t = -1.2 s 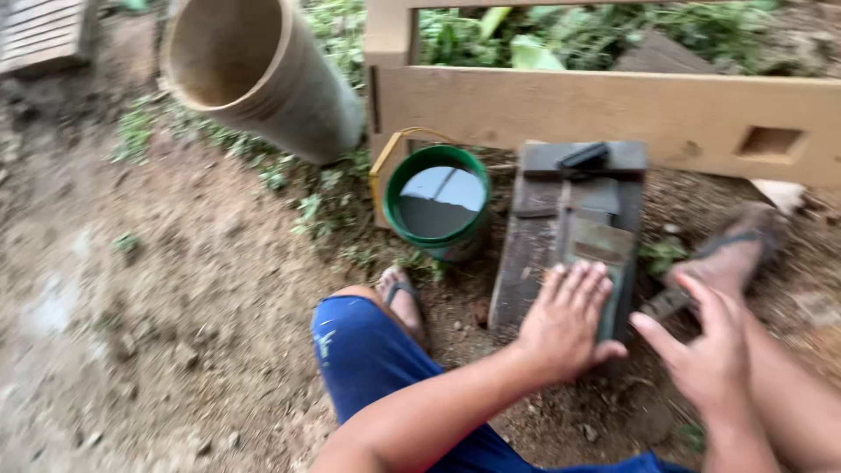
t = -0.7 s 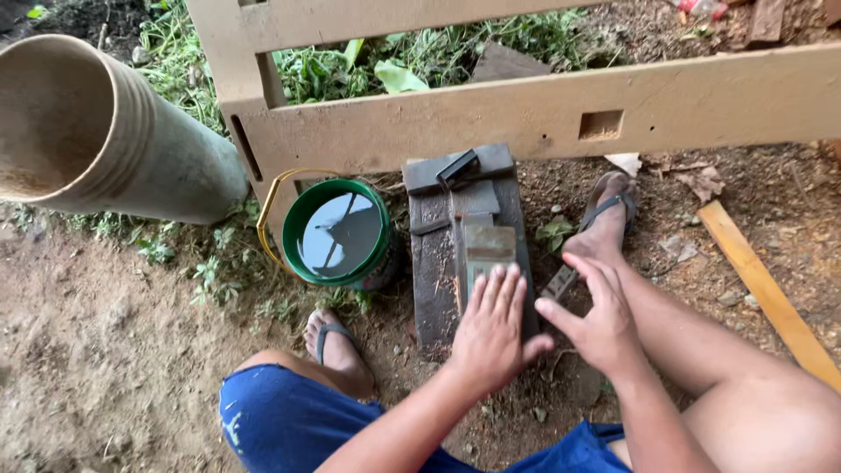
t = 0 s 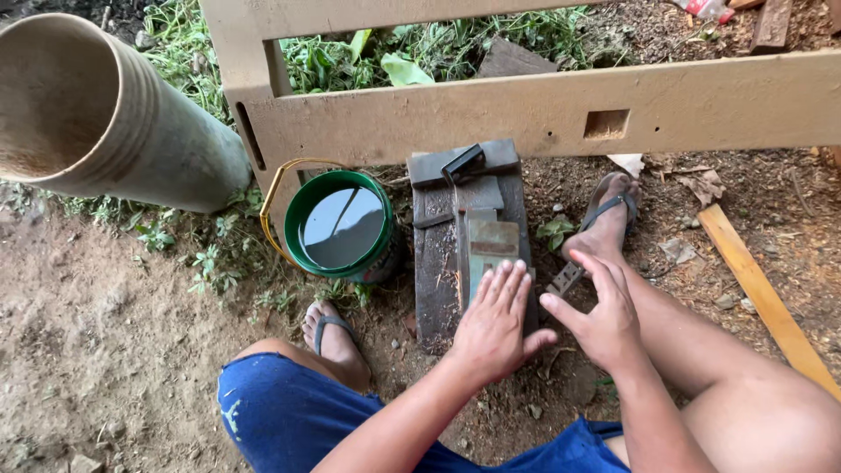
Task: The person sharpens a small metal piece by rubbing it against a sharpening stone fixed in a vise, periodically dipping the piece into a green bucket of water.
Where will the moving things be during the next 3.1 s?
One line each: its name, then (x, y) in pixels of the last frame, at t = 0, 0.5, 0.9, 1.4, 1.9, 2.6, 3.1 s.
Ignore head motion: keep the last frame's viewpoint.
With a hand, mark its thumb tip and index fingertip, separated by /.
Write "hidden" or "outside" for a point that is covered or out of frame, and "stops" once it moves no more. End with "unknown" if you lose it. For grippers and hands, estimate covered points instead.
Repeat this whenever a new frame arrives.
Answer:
small flat metal piece with holes: (566, 277) (563, 280) (560, 283) (561, 287) (563, 288) (557, 287) (556, 291)
left hand: (558, 337)/(523, 269) (540, 334)/(506, 269) (529, 331)/(496, 270) (529, 334)/(497, 274) (540, 348)/(505, 279) (554, 334)/(519, 270) (536, 338)/(501, 276)
right hand: (547, 295)/(577, 248) (544, 297)/(575, 251) (541, 304)/(571, 259) (544, 308)/(571, 261) (546, 307)/(575, 259) (541, 304)/(567, 259) (538, 309)/(565, 263)

